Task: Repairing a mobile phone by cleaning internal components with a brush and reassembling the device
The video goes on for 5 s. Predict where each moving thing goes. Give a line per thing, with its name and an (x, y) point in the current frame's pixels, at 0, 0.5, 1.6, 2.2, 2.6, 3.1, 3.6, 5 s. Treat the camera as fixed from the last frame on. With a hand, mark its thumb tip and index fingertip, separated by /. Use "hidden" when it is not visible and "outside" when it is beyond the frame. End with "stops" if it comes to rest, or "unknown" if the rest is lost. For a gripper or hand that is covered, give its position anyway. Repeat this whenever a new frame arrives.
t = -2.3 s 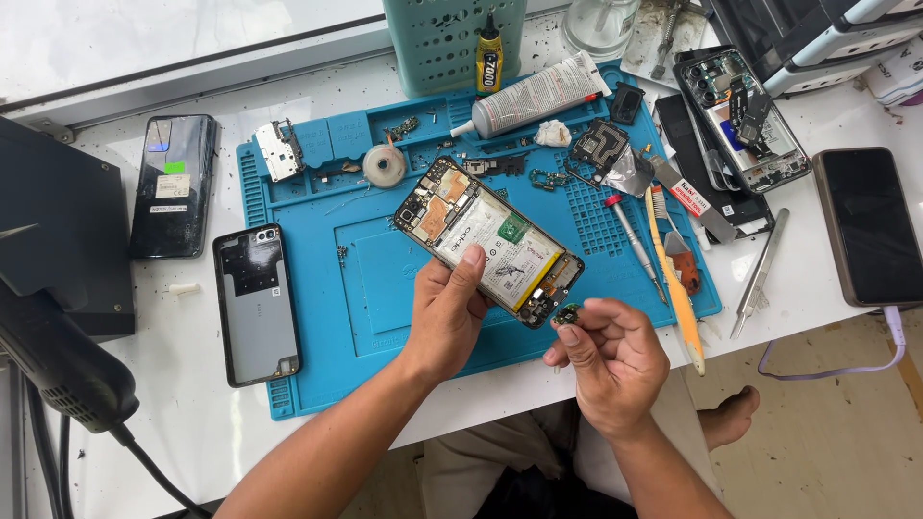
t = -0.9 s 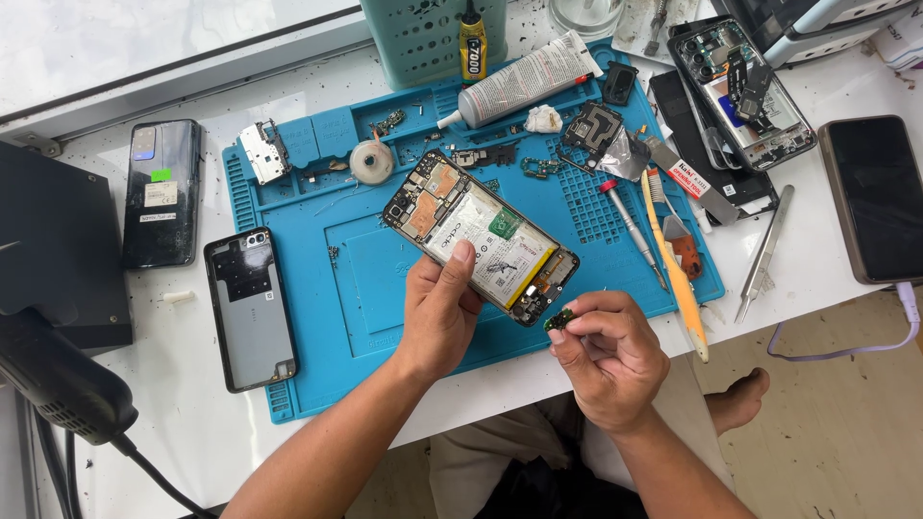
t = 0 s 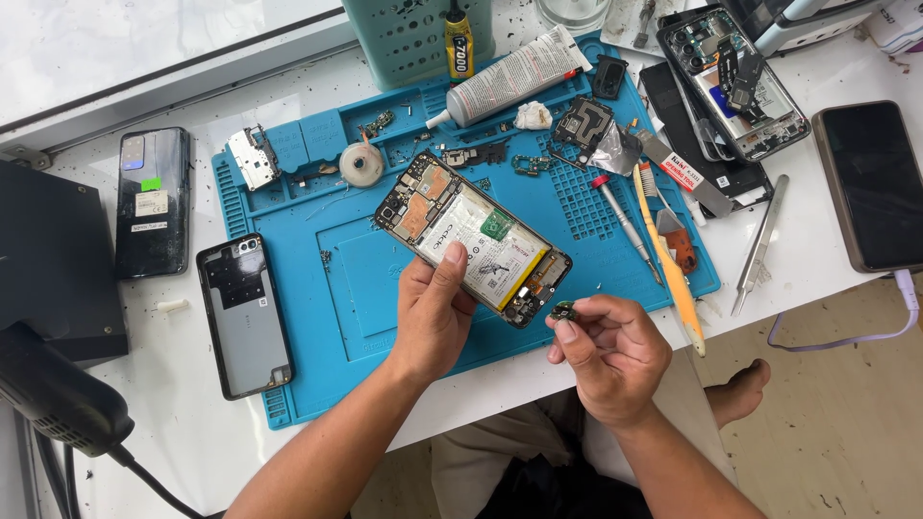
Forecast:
small green circuit board: (562, 311) (563, 322) (560, 306) (547, 313) (554, 309) (557, 305) (541, 318) (536, 310)
left hand: (457, 253)/(478, 229) (457, 252)/(476, 229) (460, 252)/(481, 225) (471, 264)/(482, 234) (469, 263)/(479, 231) (466, 260)/(476, 229) (473, 265)/(483, 241) (480, 269)/(492, 258)
right hand: (564, 326)/(577, 310) (581, 332)/(571, 311) (574, 313)/(575, 301) (543, 334)/(562, 304) (561, 330)/(562, 303) (563, 331)/(568, 302) (543, 342)/(550, 313) (546, 335)/(575, 313)

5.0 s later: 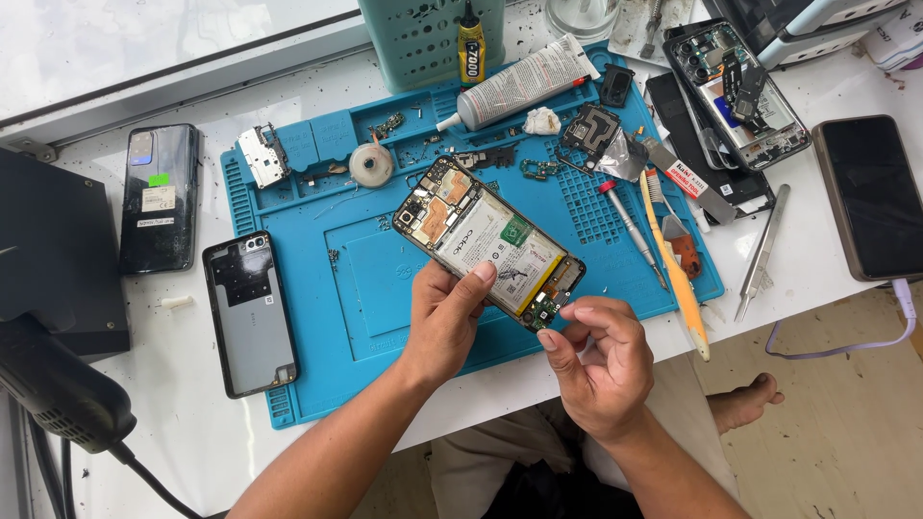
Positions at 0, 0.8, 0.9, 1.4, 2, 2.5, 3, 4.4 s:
opened phone with exposed battery: (489, 244) (492, 246) (491, 246) (494, 249) (499, 252) (499, 251) (503, 254) (511, 253)
small green circuit board: (542, 310) (546, 314) (545, 313) (549, 314) (557, 315) (551, 315) (553, 321) (563, 317)
left hand: (488, 269)/(499, 258) (491, 270)/(503, 254) (490, 270)/(503, 251) (496, 272)/(513, 244) (505, 273)/(528, 251) (490, 262)/(513, 254) (499, 271)/(522, 266) (512, 274)/(529, 256)
right hand: (552, 336)/(581, 314) (562, 334)/(586, 306) (566, 330)/(588, 303) (564, 323)/(588, 291) (560, 315)/(590, 293) (568, 325)/(611, 277) (555, 322)/(600, 271) (560, 317)/(603, 277)

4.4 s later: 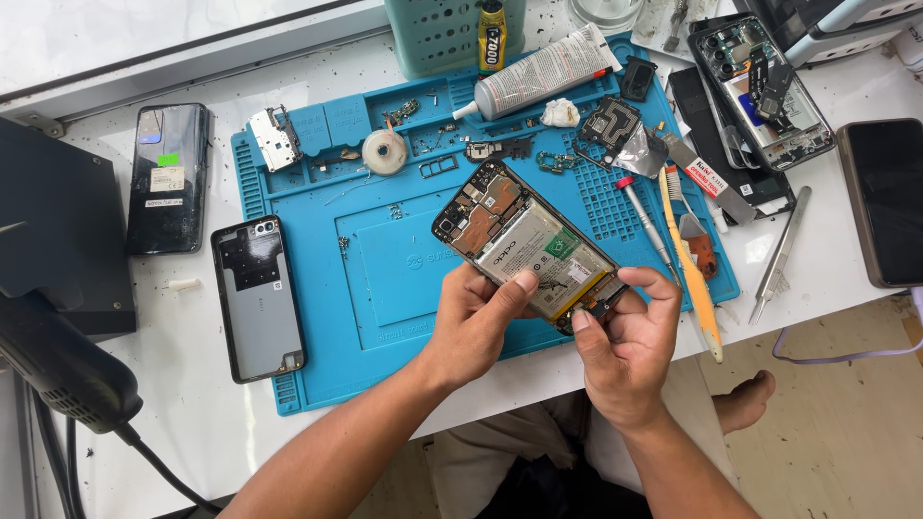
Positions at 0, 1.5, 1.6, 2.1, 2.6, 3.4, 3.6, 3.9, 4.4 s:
left hand: (531, 270)/(547, 253) (545, 274)/(566, 272) (544, 275)/(565, 268) (534, 267)/(549, 259) (520, 251)/(532, 251) (528, 265)/(544, 252) stops
right hand: (577, 315)/(622, 276) (578, 315)/(630, 285) (580, 315)/(631, 285) (581, 319)/(638, 267) (590, 319)/(631, 262) (580, 309)/(583, 277) (580, 308)/(586, 283) stops

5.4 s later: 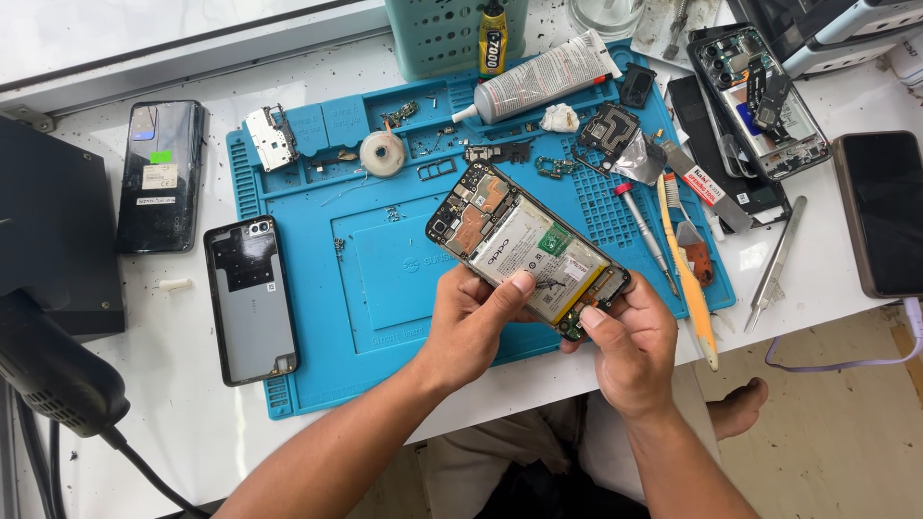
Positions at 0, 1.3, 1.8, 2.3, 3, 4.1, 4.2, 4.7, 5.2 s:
left hand: (532, 273)/(548, 256) (535, 274)/(553, 266) (526, 282)/(546, 263) (534, 290)/(555, 264) (560, 315)/(542, 257) (554, 315)/(547, 264) (555, 314)/(548, 266) (554, 313)/(545, 258) (551, 315)/(514, 245)
right hand: (585, 308)/(588, 290) (579, 314)/(588, 292) (585, 315)/(592, 275) (586, 318)/(593, 280) (592, 331)/(594, 283) (585, 329)/(590, 274) (585, 328)/(588, 275) (577, 326)/(582, 281) (569, 323)/(575, 278)

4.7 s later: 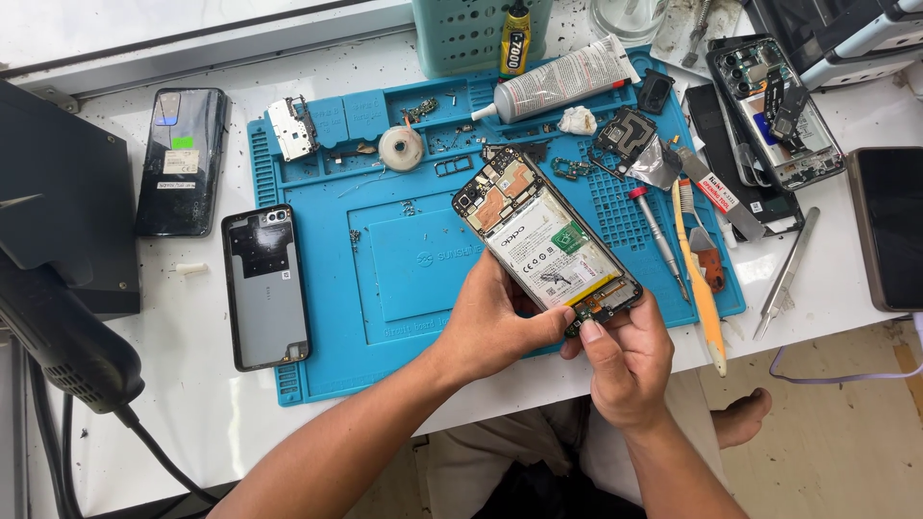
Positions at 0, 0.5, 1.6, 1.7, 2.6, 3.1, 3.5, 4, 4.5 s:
left hand: (569, 311)/(561, 256) (566, 313)/(532, 243) stops

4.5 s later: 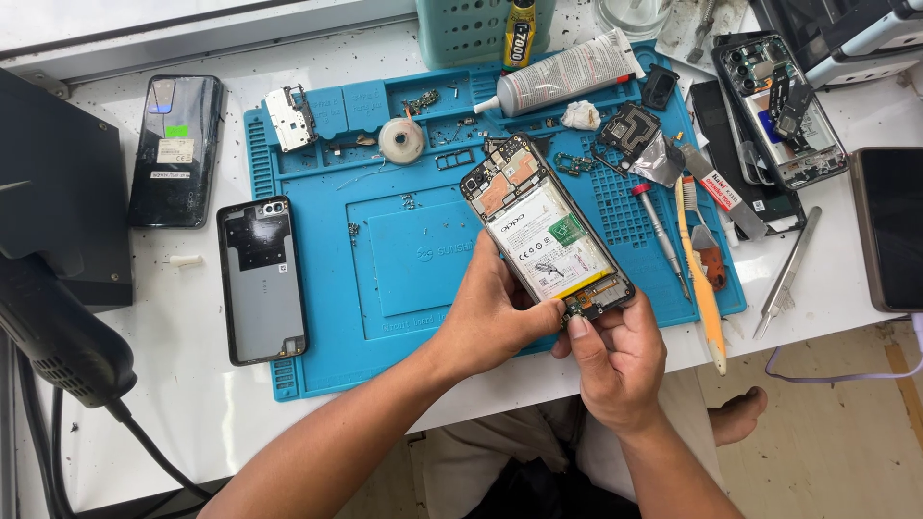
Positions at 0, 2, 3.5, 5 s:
opened phone with exposed battery: (547, 232) (576, 257) (575, 272) (566, 282)
small green circuit board: (577, 308) (606, 332) (602, 334) (529, 356)
right hand: (577, 320)/(587, 282) (620, 328)/(629, 301) (615, 333)/(630, 300) (660, 303)/(704, 278)

